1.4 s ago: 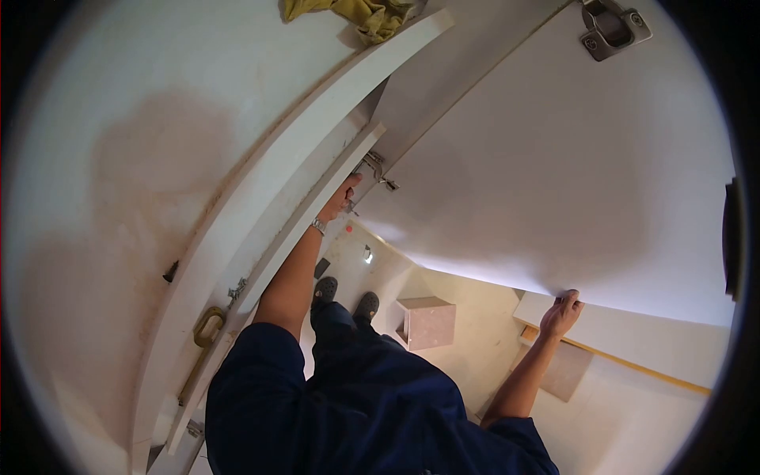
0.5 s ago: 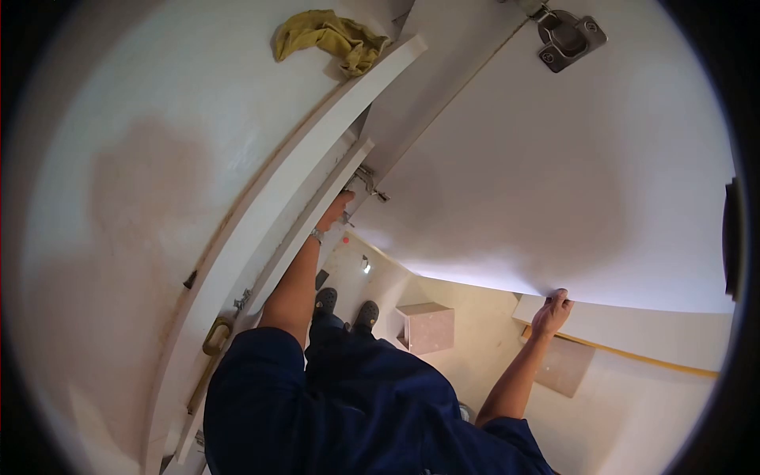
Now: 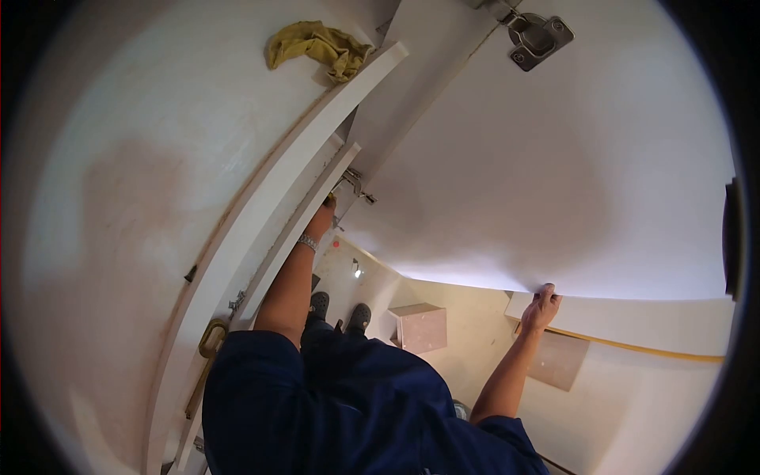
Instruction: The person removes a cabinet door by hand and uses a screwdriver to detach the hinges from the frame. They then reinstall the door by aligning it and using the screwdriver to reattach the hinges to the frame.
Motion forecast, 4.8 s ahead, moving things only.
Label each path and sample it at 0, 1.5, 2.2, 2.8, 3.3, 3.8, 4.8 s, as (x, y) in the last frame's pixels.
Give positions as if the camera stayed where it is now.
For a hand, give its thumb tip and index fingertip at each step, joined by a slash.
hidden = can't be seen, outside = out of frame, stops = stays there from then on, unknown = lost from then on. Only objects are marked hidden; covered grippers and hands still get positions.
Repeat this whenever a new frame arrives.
white and beige cabinet door: (546, 166) (594, 141) (572, 158) (480, 216) (426, 229) (417, 230) (422, 221)
yellow and black screwdriver: hidden (332, 292) (322, 319) (315, 338) (318, 266) (322, 230) (322, 227)
left hand: (331, 195)/(321, 189) (335, 299)/(330, 291) (330, 305)/(327, 302) (320, 341)/(312, 336) (323, 267)/(318, 265) (325, 232)/(320, 230) (325, 230)/(321, 230)
right hand: (552, 286)/(551, 283) (553, 287)/(551, 282) (550, 287)/(549, 284) (513, 297)/(510, 289) (472, 297)/(470, 286) (441, 294)/(449, 287) (442, 296)/(452, 287)

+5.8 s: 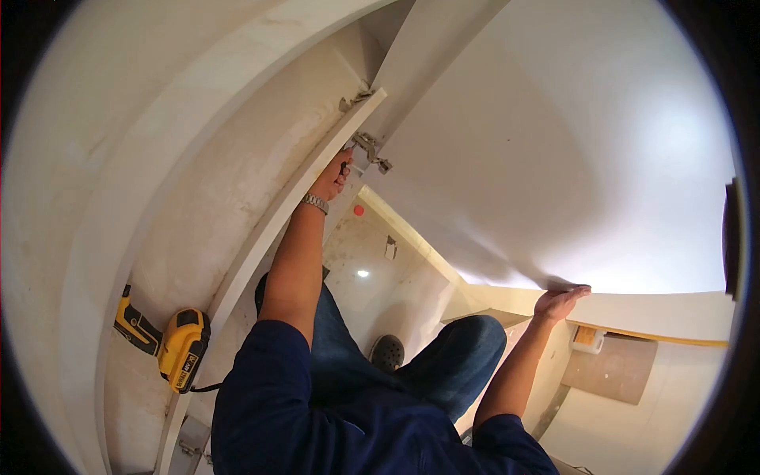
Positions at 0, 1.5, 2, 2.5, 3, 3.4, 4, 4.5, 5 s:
white and beige cabinet door: (552, 154) (554, 151) (556, 165) (522, 161) (555, 211) (604, 238) (680, 379) outside (386, 437)
yellow and black screwdriver: (346, 163) (349, 155) (374, 226) (395, 285) (445, 282) (436, 336) outside outside outside
left hand: (352, 150)/(349, 162) (351, 151)/(348, 166) (353, 173)/(348, 186) (406, 287)/(399, 284) (442, 293)/(432, 286) (462, 338)/(455, 333) outside outside outside
right hand: (589, 294)/(583, 276) (588, 294)/(583, 281) (585, 293)/(577, 279) (576, 287)/(559, 282) (560, 301)/(555, 294) (516, 356)/(522, 347) (428, 437)/(434, 418) (478, 333)/(481, 327) (476, 333)/(479, 333)

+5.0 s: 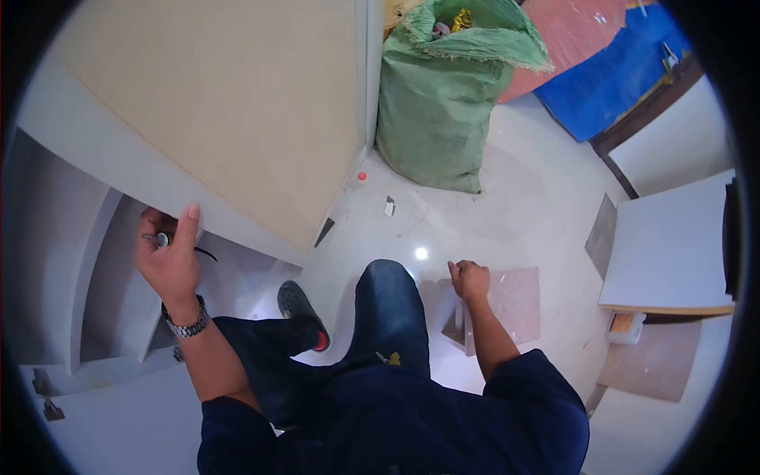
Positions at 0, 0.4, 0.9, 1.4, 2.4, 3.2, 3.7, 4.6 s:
white and beige cabinet door: (214, 101) (216, 128) (224, 142) (226, 143) (183, 14) hidden outside (207, 27)
yellow and black screwdriver: (159, 239) (151, 238) (158, 233) (160, 225) (152, 228) (142, 223) (139, 226) (147, 219)
left hand: (189, 207)/(175, 204) (175, 205)/(164, 204) (172, 207)/(163, 200) (169, 198)/(168, 196) (160, 202)/(156, 197) (146, 198)/(143, 195) (143, 201)/(140, 197) (153, 197)/(151, 191)

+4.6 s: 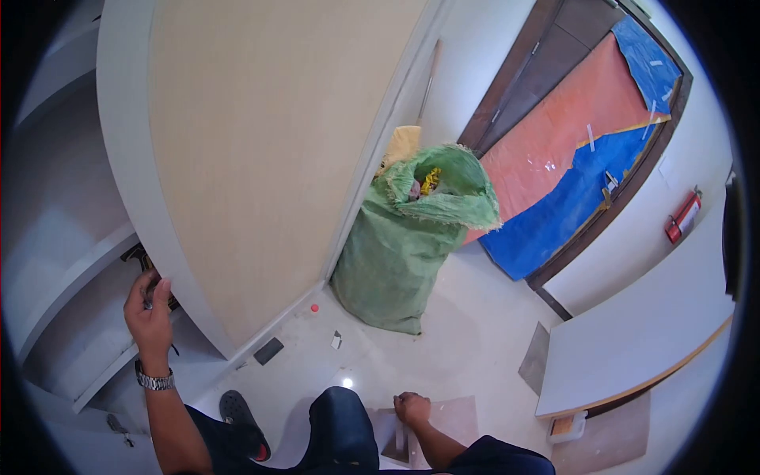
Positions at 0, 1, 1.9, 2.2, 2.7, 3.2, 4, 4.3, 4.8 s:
white and beige cabinet door: (255, 142) (261, 135) (248, 233) (245, 242) (246, 249) outside stops
yellow and black screwdriver: (150, 297) (149, 297) (145, 295) (146, 294) (160, 307) (162, 312) (161, 312) (152, 309) (145, 313)
left hand: (163, 281)/(159, 271) (164, 281)/(160, 272) (166, 278)/(158, 271) (168, 279)/(160, 270) (159, 278)/(162, 274) (164, 289)/(165, 273) (166, 294)/(169, 284) (154, 300)/(157, 281) (152, 305)/(154, 286)

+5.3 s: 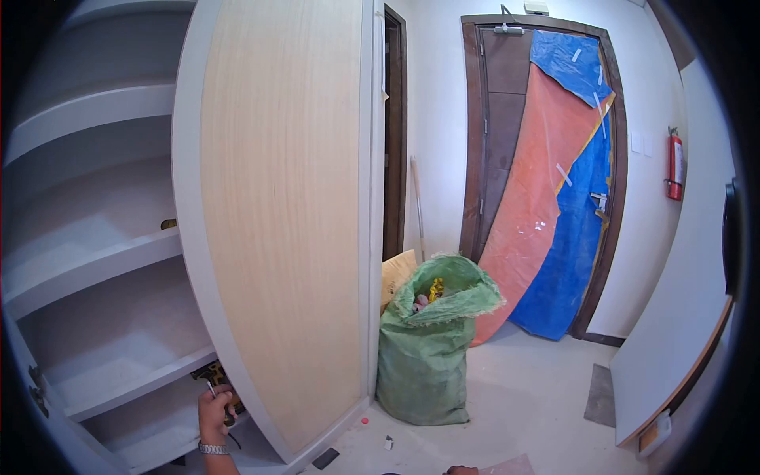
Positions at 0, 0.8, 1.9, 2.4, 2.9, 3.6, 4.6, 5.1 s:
white and beige cabinet door: (273, 214) (284, 271) (266, 271) (258, 320) (262, 336) (352, 346) (455, 348) (456, 331)
yellow and black screwdriver: (221, 405) (222, 400) (227, 399) (220, 401) (229, 444) (290, 470) (316, 439) (336, 400)
left hand: (228, 394)/(230, 392) (236, 389)/(236, 393) (240, 393)/(236, 390) (233, 396)/(232, 393) (242, 442)/(244, 443) (287, 463)/(293, 455) (318, 436)/(321, 435) (338, 405)/(332, 401)
right hand: outside (445, 474)/(450, 474) (366, 416)/(374, 417) (244, 416)/(265, 391) (255, 413)/(265, 391) (308, 447)/(306, 445) (468, 394)/(479, 388) (502, 334)/(509, 337)

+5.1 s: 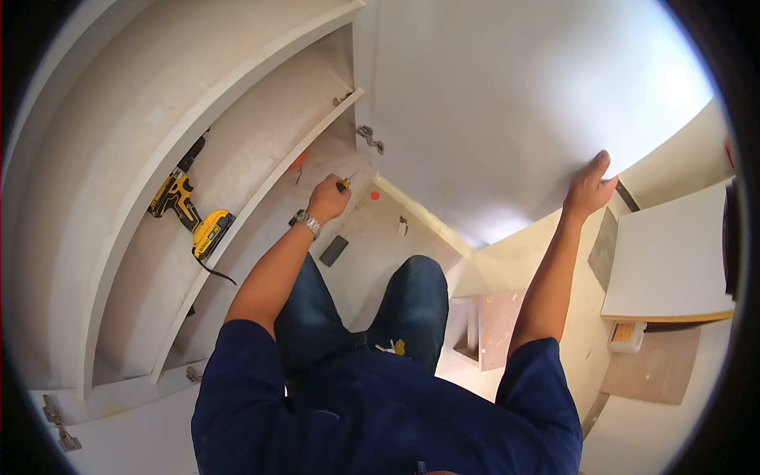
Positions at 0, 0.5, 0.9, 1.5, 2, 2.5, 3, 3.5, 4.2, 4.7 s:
white and beige cabinet door: (517, 107) (507, 103) (498, 97) (503, 88) (502, 89) (508, 92) stops
yellow and black screwdriver: (344, 183) (346, 156) (350, 144) stops
left hand: (348, 191)/(339, 184) (348, 159)/(340, 159) (353, 147)/(348, 148) (353, 143)/(348, 146) stops

